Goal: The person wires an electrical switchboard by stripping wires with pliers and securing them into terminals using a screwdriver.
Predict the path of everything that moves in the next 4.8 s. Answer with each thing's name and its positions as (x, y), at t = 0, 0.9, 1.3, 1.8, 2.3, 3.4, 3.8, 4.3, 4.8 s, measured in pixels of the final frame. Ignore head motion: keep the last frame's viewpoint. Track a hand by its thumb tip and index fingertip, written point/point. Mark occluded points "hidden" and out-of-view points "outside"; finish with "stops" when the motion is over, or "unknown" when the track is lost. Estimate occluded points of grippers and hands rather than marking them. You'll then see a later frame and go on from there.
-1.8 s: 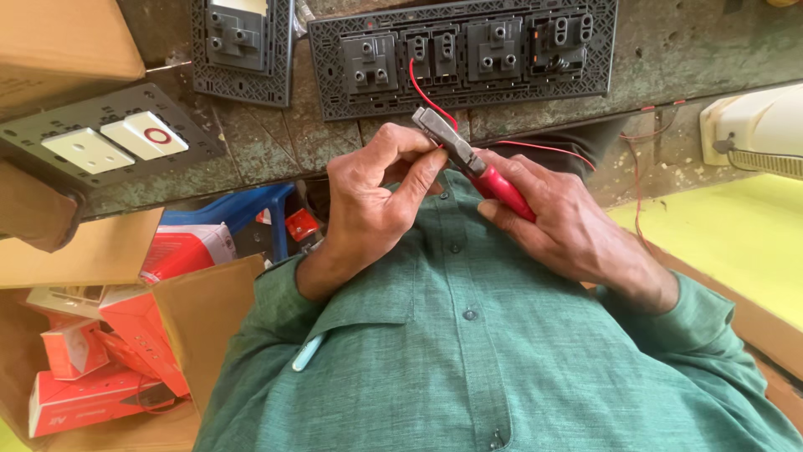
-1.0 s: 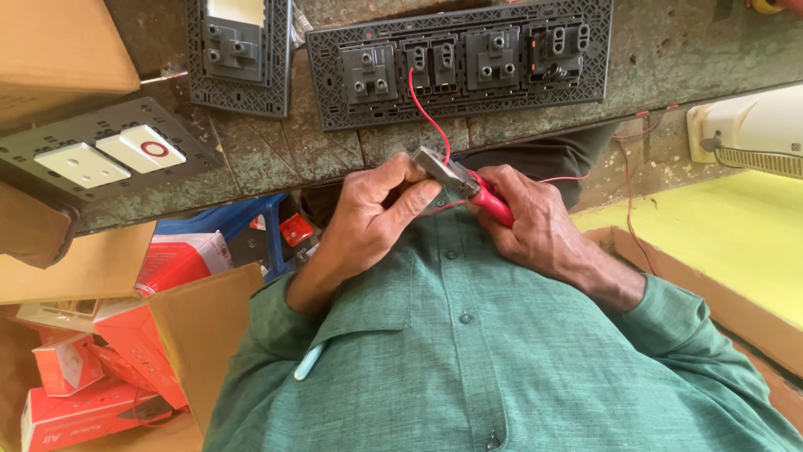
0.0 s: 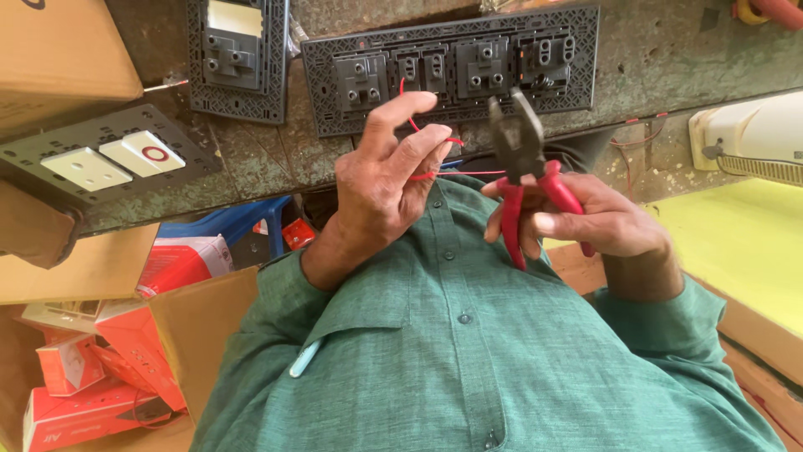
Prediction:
red-handled pliers: (528, 178) (482, 160) (480, 156) (480, 157) (482, 142) (575, 113) (520, 169) (485, 174) (473, 188)
long red wire: (477, 173) (460, 172) (460, 168) (464, 170) (464, 168) (464, 171) (481, 156) (459, 162) (448, 181)
short red wire: (415, 126) (390, 100) (395, 92) (404, 94) (401, 87) (378, 139) stops
left hand: (444, 152)/(439, 131) (448, 137)/(443, 128) (443, 149)/(443, 137) (451, 142)/(452, 133) (448, 127)/(435, 125) (401, 187)/(393, 145) (452, 165)/(447, 145) (445, 167)/(449, 154) (441, 178)/(448, 169)
right hand: (540, 226)/(488, 193) (476, 194)/(485, 125) (476, 188)/(494, 122) (473, 197)/(485, 144) (477, 178)/(485, 127) (577, 176)/(518, 133) (517, 213)/(497, 184) (485, 208)/(485, 152) (481, 199)/(489, 143)

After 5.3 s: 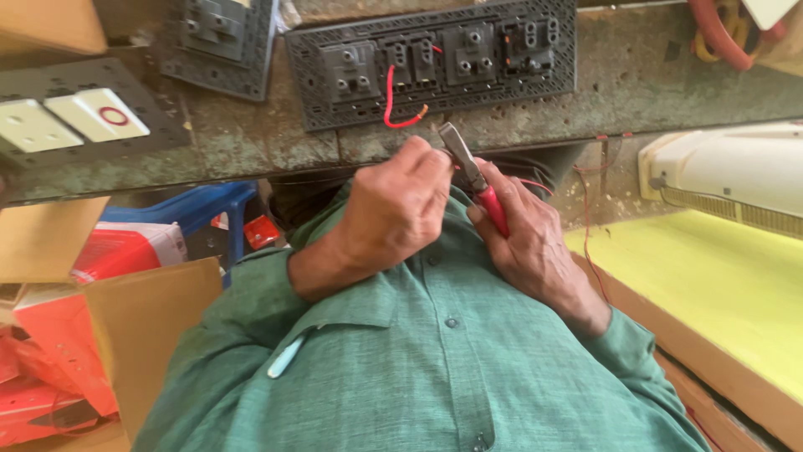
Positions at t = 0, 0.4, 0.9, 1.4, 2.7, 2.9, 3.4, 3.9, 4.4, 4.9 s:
red-handled pliers: (478, 183) (482, 190) (569, 140) (642, 71) (648, 79) stops
long black switchboard: (434, 63) (434, 63) (434, 63) (434, 63) (457, 88) (438, 84) (436, 65) (435, 73) stops
long red wire: (529, 182) (518, 178) (498, 176) (463, 184) (453, 186) (438, 191) (470, 182) (441, 192) stops
short red wire: (388, 119) (388, 119) (388, 119) (388, 119) (388, 119) (388, 119) (388, 119) (398, 115) (401, 117) (407, 147)
left hand: (450, 171)/(444, 173) (448, 176)/(438, 173) (433, 197)/(438, 199) (319, 135)/(336, 137) (280, 109)/(298, 107) (284, 103)/(297, 86) (376, 150)/(381, 139) (413, 138)/(414, 128) (427, 160)/(420, 143) (420, 158)/(415, 147)
right hand: (472, 213)/(481, 160) (484, 206)/(489, 168) (546, 183)/(549, 164) (608, 100)/(668, 45) (592, 78)/(607, 37) (575, 53)/(569, 22) (601, 29)/outside (434, 131)/(437, 107) (432, 141)/(441, 129) (437, 147)/(445, 136)

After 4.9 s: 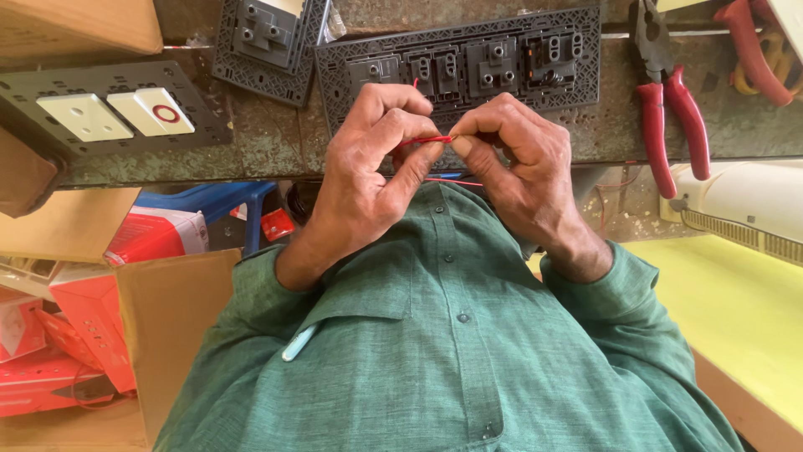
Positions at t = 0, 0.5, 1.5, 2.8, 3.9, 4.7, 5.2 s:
red-handled pliers: (661, 83) (661, 83) (661, 83) (661, 83) (661, 83) (685, 108) (661, 173)
long red wire: (454, 181) (457, 181) (447, 177) (449, 180) (450, 179) (526, 175) (529, 171)
short red wire: (424, 138) (407, 118) (389, 107) (398, 118) (415, 114) (455, 94) (478, 88)
left hand: (436, 150)/(432, 139) (442, 152)/(436, 132) (424, 168)/(445, 142) (432, 163)/(444, 144) (428, 167)/(448, 149) (451, 156)/(458, 136) (454, 149)/(458, 133)
right hand: (454, 142)/(463, 132) (457, 143)/(461, 136) (466, 148)/(469, 143) (461, 152)/(458, 141) (458, 158)/(465, 159) (665, 127)/(693, 113) (640, 229)/(611, 172)

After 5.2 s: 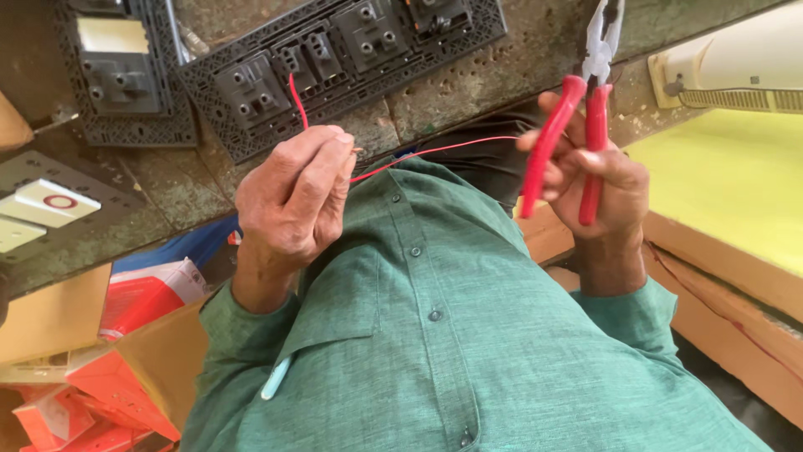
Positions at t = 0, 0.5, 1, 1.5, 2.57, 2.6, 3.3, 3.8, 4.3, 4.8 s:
red-handled pliers: (587, 94) (556, 105) (457, 130) (461, 131) (468, 152) (470, 151) (479, 163) (479, 161) (598, 75) (589, 32)
long red wire: (439, 148) (422, 155) (404, 157) (393, 157) (395, 163) (394, 163) (381, 168) (434, 151) (469, 143) (470, 142)
short red wire: (301, 110) (301, 112) (301, 113) (303, 111) (313, 109) (313, 108) (321, 114) (325, 114) (326, 119) (314, 120)
left hand: (354, 153)/(344, 139) (361, 160)/(346, 143) (360, 160)/(352, 134) (353, 158)/(355, 131) (353, 164)/(362, 125) (352, 164)/(362, 125) (358, 176)/(375, 135) (363, 164)/(380, 138) (384, 164)/(386, 140) (381, 162)/(379, 157)
right hand: (593, 155)/(549, 101) (535, 162)/(522, 108) (476, 138)/(473, 82) (484, 137)/(470, 85) (497, 196)/(480, 129) (500, 191)/(488, 129) (517, 191)/(511, 176) (528, 191)/(489, 169) (599, 134)/(592, 66) (579, 96)/(615, 20)

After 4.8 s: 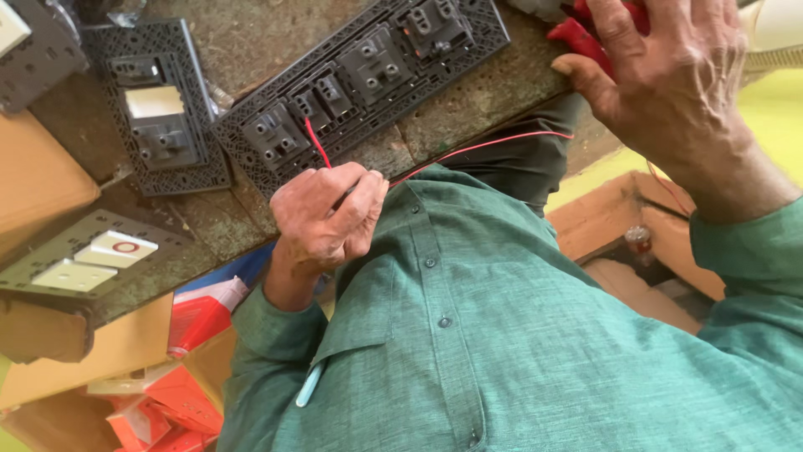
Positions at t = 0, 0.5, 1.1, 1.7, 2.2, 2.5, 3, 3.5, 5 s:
red-handled pliers: (580, 20) (562, 11) stops
long black switchboard: (358, 85) (358, 85) (358, 85) (361, 89) (362, 90) (363, 91) (366, 89) (358, 90) (329, 94)
long red wire: (477, 146) (448, 149) (428, 167) (392, 175) stops
short red wire: (320, 149) (310, 145) (308, 147) (336, 175) stops
yellow screwdriver: hidden hidden outside (338, 100) (312, 100) (289, 120) (326, 96) (286, 112) hidden
left hand: (387, 180)/(381, 176) (382, 184)/(359, 165) (357, 182)/(352, 167) (368, 170)/(312, 136) (371, 172)/(316, 134) (371, 174)/(317, 135) (370, 172)/(314, 133) (369, 167)/(312, 131) (381, 176)/(312, 132)
right hand: (586, 82)/(610, 1) outside outside (332, 112)/(351, 63) (309, 108)/(308, 63) (301, 134)/(263, 106) (332, 126)/(342, 82) (299, 148)/(270, 96) (339, 138)/(312, 106)

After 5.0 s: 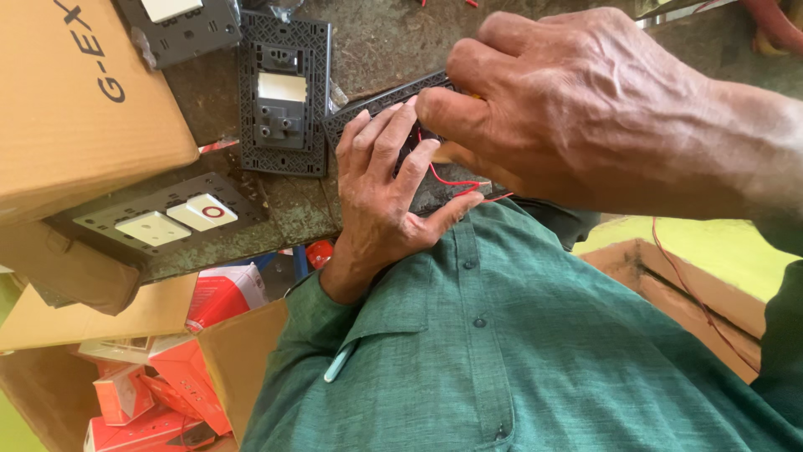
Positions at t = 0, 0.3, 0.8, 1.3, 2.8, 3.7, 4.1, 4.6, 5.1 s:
long black switchboard: (433, 107) (492, 95) (492, 95) (492, 95) (492, 95) (492, 95) (495, 100) (490, 99) (487, 102)
long red wire: (499, 197) (499, 197) (508, 202) (648, 194) (637, 198) (638, 198) (636, 194) (638, 190) (641, 188)
short red wire: (439, 178) (439, 178) (431, 146) hidden (495, 112) (498, 125) (487, 148) stops
yellow screwdriver: hidden hidden hidden (558, 151) (545, 162) (530, 165) (527, 160) (520, 163) (518, 167)
left hand: (481, 193)/(436, 137) (481, 203)/(443, 154) (481, 207)/(490, 177) (511, 121)/(506, 122) (498, 111)/(485, 114) (497, 119)/(483, 116) (477, 158)/(493, 99) stops
right hand: (480, 150)/(470, 116) (479, 153)/(456, 111) (473, 124)/(433, 80) (516, 144)/(541, 104) (505, 136)/(516, 123) (520, 142)/(522, 112) (521, 144)/(521, 114) (518, 155)/(515, 112) (519, 156)/(517, 120)

